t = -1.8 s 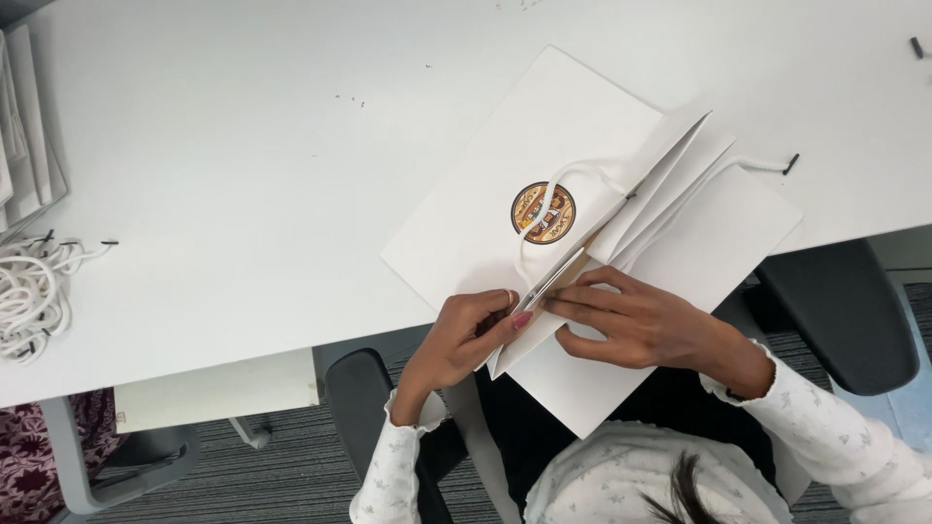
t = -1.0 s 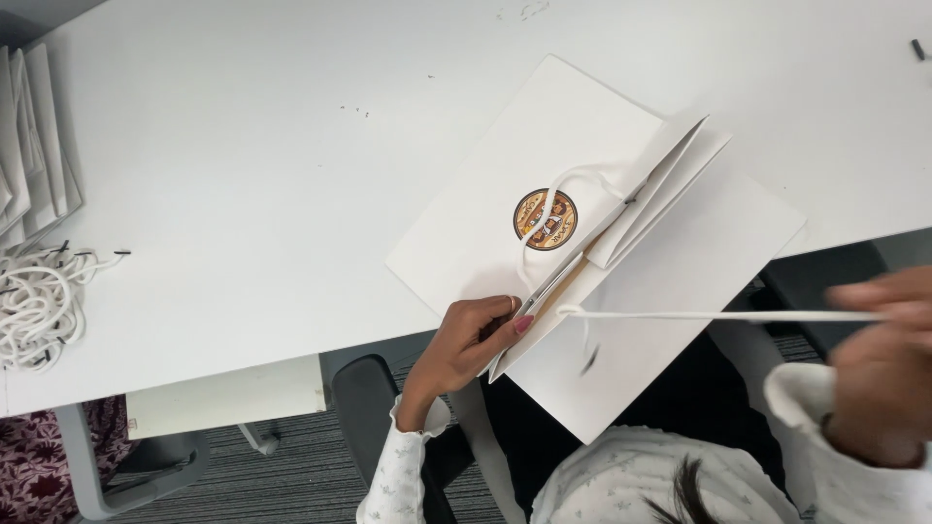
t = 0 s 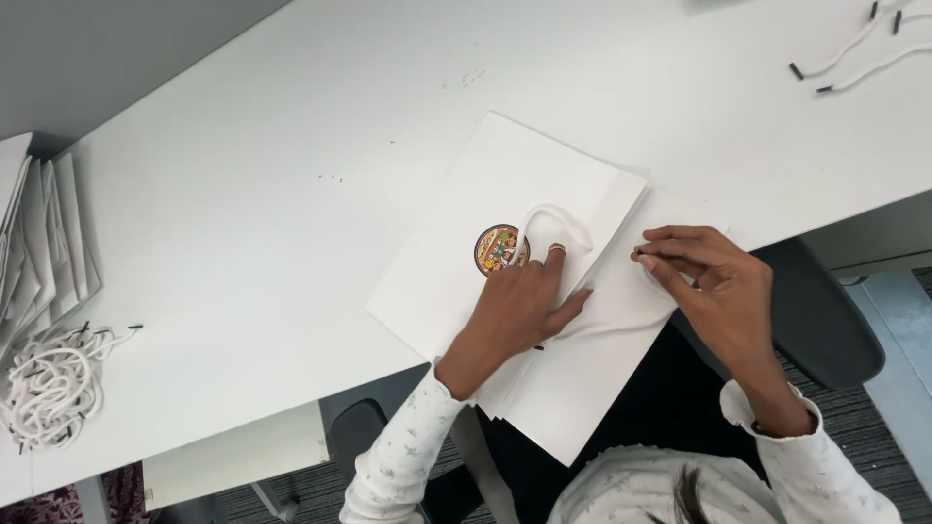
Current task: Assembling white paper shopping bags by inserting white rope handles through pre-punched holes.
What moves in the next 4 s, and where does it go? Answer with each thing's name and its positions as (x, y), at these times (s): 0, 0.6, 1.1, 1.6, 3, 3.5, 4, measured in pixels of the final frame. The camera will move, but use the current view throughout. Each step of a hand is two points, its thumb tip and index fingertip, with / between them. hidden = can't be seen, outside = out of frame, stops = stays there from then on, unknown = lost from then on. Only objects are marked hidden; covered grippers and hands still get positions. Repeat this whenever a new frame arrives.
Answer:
white paper bag with round logo: (546, 284) (540, 282) (541, 283) (543, 284) (534, 264) (854, 62) hidden
white rope handle with black tips: (641, 323) (601, 298) (591, 294) (595, 295) (552, 267) (855, 90) hidden
left hand: (585, 294)/(547, 257) (549, 257)/(565, 238) (547, 258)/(563, 248) (546, 259)/(560, 250) (509, 226)/(518, 234) (453, 293)/(461, 313) (466, 293)/(460, 305)
right hand: (651, 259)/(649, 242) (591, 236)/(607, 214) (591, 238)/(580, 219) (603, 251)/(578, 236) (687, 312)/(667, 313) outside unknown

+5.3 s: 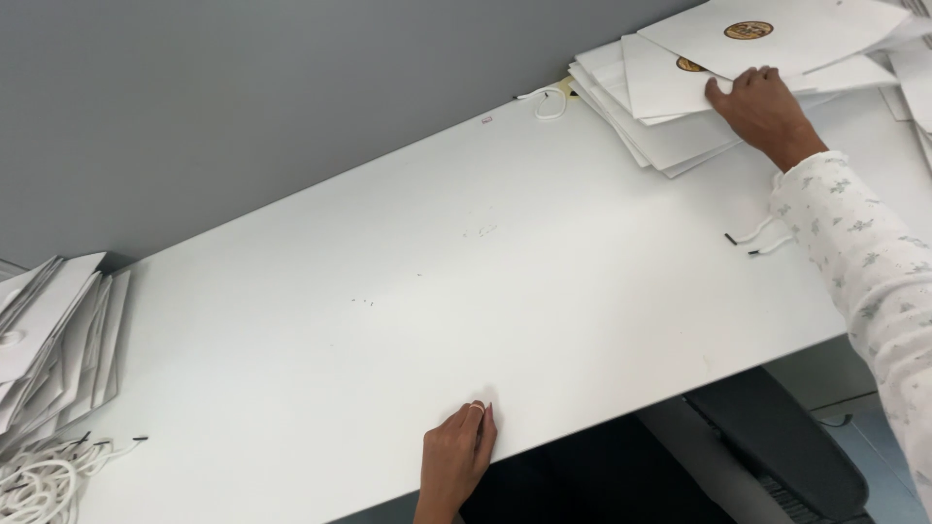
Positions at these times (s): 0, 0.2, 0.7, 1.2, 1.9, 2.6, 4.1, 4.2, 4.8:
white paper bag with round logo: (765, 35) (735, 42) (514, 312) (503, 327) (548, 345) (535, 376) (566, 359) (565, 350) (569, 358)
white paper bag with round logo: (673, 83) (636, 96) (472, 438) (422, 345) stops
flat white paper bag: (626, 87) (577, 102) (635, 337) (495, 237) stops
white rope handle with black tips: (765, 223) (765, 223) (765, 223) (781, 182) (748, 248) (587, 298) (566, 284) (569, 289) (586, 316)
left hand: (489, 410)/(483, 420) (484, 408)/(479, 419) (387, 397)/(397, 387) (439, 371)/(428, 365) (514, 304)/(505, 322) (516, 330)/(515, 335) (533, 302)/(530, 281) (532, 300)/(529, 277) (650, 421)/(596, 393)
right hand: (735, 96)/(718, 74) (704, 102)/(682, 85) (566, 464)/(539, 427) (757, 243)/(761, 237) (669, 268)/(673, 262) (515, 295)/(502, 295) (598, 256)/(600, 259) unknown

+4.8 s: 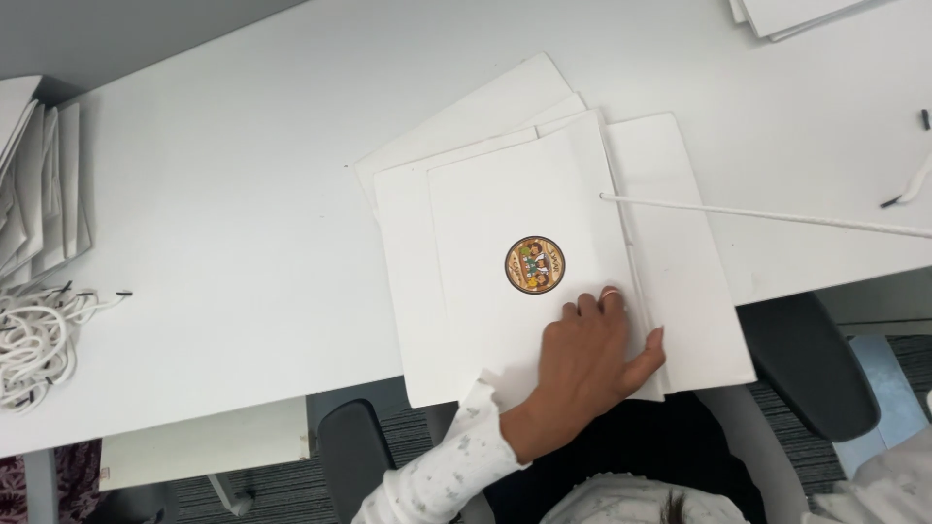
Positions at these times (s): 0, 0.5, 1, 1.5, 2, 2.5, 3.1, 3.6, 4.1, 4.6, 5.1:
white paper bag with round logo: (575, 262) (538, 281) (534, 277) (550, 278) (564, 276) (570, 288) (576, 287) (564, 289) (552, 278) (535, 269) (535, 275)
white rope handle with black tips: (636, 219) (648, 252) (647, 271) (660, 281) (664, 294) (680, 310) (638, 288) (630, 297) (615, 291) (593, 297) (582, 294)
white rope handle with black tips: (917, 182) (917, 182) (917, 182) (917, 182) (917, 182) (917, 182) (917, 182) outside (793, 217) (674, 298) (640, 321)
left hand: (658, 338)/(601, 302) (544, 372)/(513, 346) (531, 365)/(511, 344) (521, 361)/(521, 339) (517, 348)/(518, 327) (509, 349)/(510, 332) (519, 356)/(516, 328) (533, 363)/(519, 336) (529, 354)/(514, 331) (519, 355)/(504, 330) (492, 342)/(488, 329)

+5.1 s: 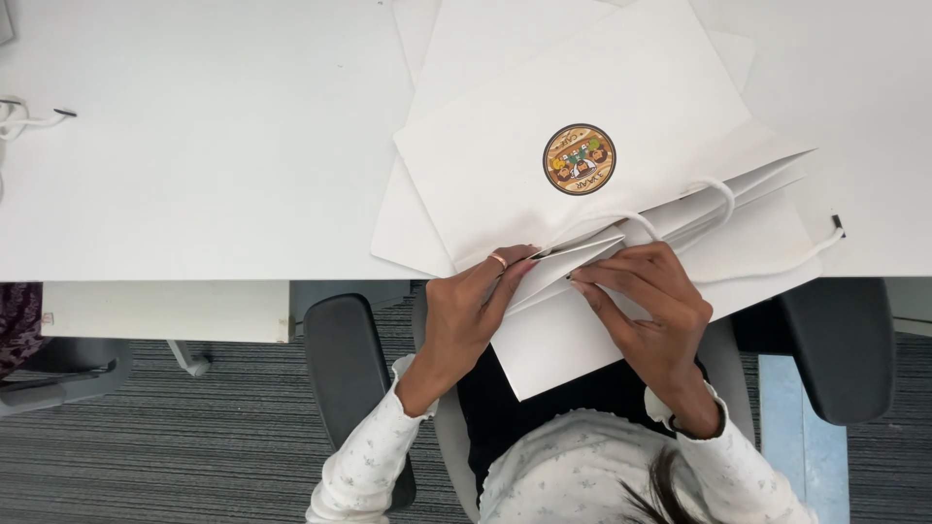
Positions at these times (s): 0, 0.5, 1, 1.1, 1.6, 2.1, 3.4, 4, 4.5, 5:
white paper bag with round logo: (604, 196) (597, 201) (594, 201) (599, 199) (586, 224) (583, 235) (586, 259) (618, 244) (601, 269) (584, 255)
white rope handle with black tips: (652, 230) (650, 241) (652, 242) (657, 242) (664, 263) (650, 269) (635, 308) (667, 313) (660, 301) (633, 222)
white rope handle with black tips: (743, 272) (718, 278) (719, 279) (727, 275) (825, 289) (847, 299) (710, 335) (821, 349) (786, 364) (707, 324)
left hand: (530, 265)/(527, 250) (528, 269)/(524, 260) (529, 268)/(524, 259) (530, 265)/(526, 254) (505, 274)/(509, 264) (498, 279)/(500, 268) (486, 285)/(490, 279) (590, 324)/(573, 265) (633, 279)/(635, 238) (603, 204)/(607, 201)
right hand: (582, 280)/(583, 267) (571, 278)/(580, 262) (583, 285)/(575, 268) (598, 290)/(575, 272) (592, 305)/(592, 290) (565, 332)/(568, 334) (605, 393)/(602, 384) outside (793, 293)/(807, 282) (695, 234)/(723, 223)

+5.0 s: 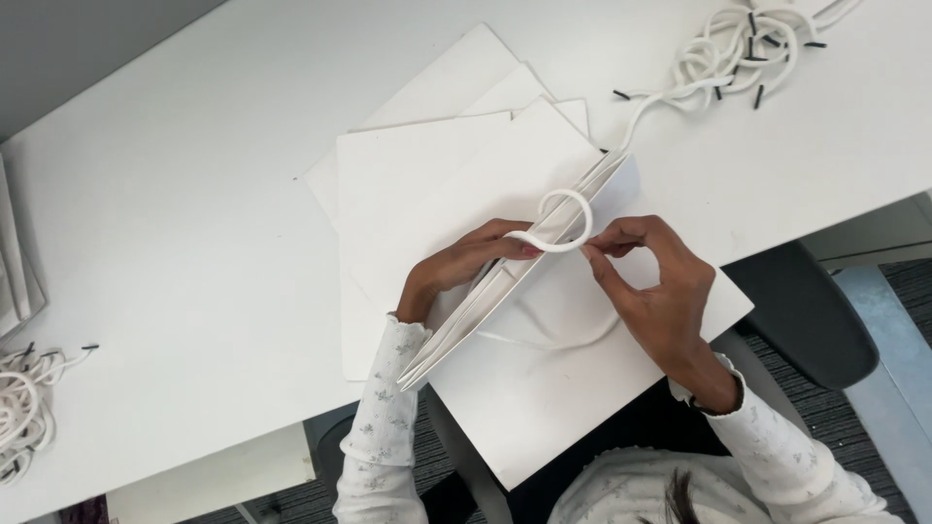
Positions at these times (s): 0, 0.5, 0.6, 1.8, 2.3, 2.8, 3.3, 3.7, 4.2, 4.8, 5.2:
white paper bag with round logo: (532, 291) (529, 288) (530, 288) (531, 287) (532, 286) (553, 303) outside hidden hidden hidden hidden
white paper bag with round logo: (400, 175) (400, 175) (400, 175) (400, 175) (400, 175) (400, 175) (400, 175) (455, 247) (450, 245) (451, 241) (447, 250)
white rope handle with black tips: (561, 247) (572, 243) (570, 243) (560, 242) (582, 264) (574, 279) hidden hidden hidden hidden hidden
white rope handle with black tips: (582, 344) (568, 345) (570, 346) (574, 349) (591, 358) (605, 376) hidden hidden hidden hidden hidden
white rope handle with black tips: (644, 108) (644, 108) (644, 108) (644, 108) (644, 108) (644, 108) (644, 108) (644, 108) (629, 105) (557, 144) (560, 147)
left hand: (524, 244)/(535, 236) (536, 257)/(547, 239) (535, 256)/(547, 239) (541, 258)/(549, 245) (524, 264)/(538, 282) (501, 274)/(526, 264) (454, 272)/(463, 286) (529, 299)/(470, 271) (474, 300)/(453, 285) (427, 295)/(444, 297) (471, 310)/(450, 318)
right hand: (589, 252)/(606, 236) (584, 248)/(598, 236) (587, 250)/(595, 236) (598, 268)/(574, 253) (702, 232)/(705, 215) (718, 280)/(709, 249) outside (721, 147)/(709, 130) (564, 147)/(560, 134) (450, 182)/(444, 171) (461, 189)/(438, 180)

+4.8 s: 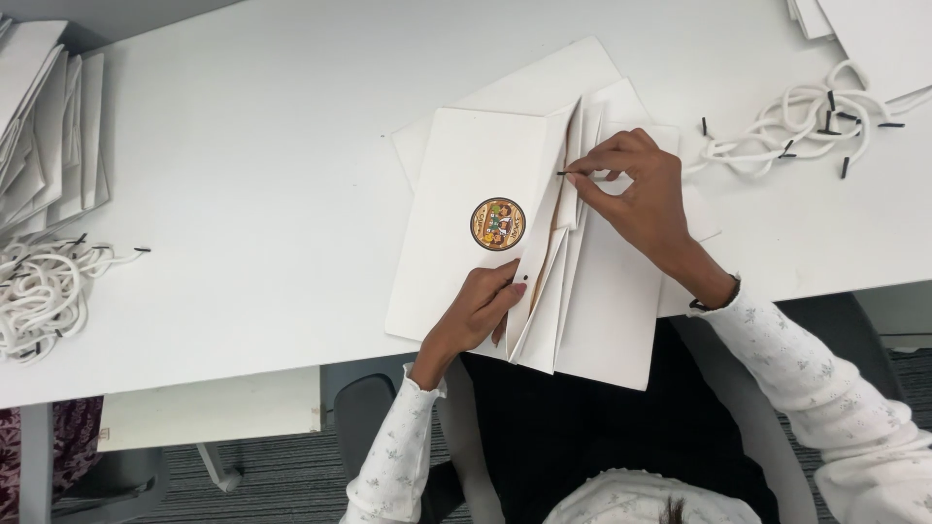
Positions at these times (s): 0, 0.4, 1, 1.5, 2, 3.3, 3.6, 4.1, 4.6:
white paper bag with round logo: (536, 240) (529, 248) (533, 248) (537, 247) (551, 250) (565, 258) (557, 251) (555, 248) (564, 252)
white rope handle with black tips: (684, 169) (683, 173) (686, 182) (774, 223) (663, 228) (668, 246) (667, 261) (659, 255) (640, 248)
white rope handle with black tips: hidden hidden hidden hidden hidden (857, 123) (857, 123) (807, 129) (743, 213)
left hand: (520, 281)/(531, 288) (560, 305)/(530, 309) (574, 307)/(542, 289) (572, 311)/(543, 289) (574, 330)/(544, 293) (548, 308)/(549, 314) (575, 327)/(541, 325) (573, 311)/(542, 310) (553, 298)/(533, 309)
right hand: (573, 179)/(571, 168) (577, 190)/(559, 176) (569, 202)/(572, 194) (793, 185)/(787, 181) (598, 275)/(573, 274) (565, 315)/(566, 302) (753, 165)/(770, 157) (776, 172)/(788, 174) (612, 303)/(591, 288)

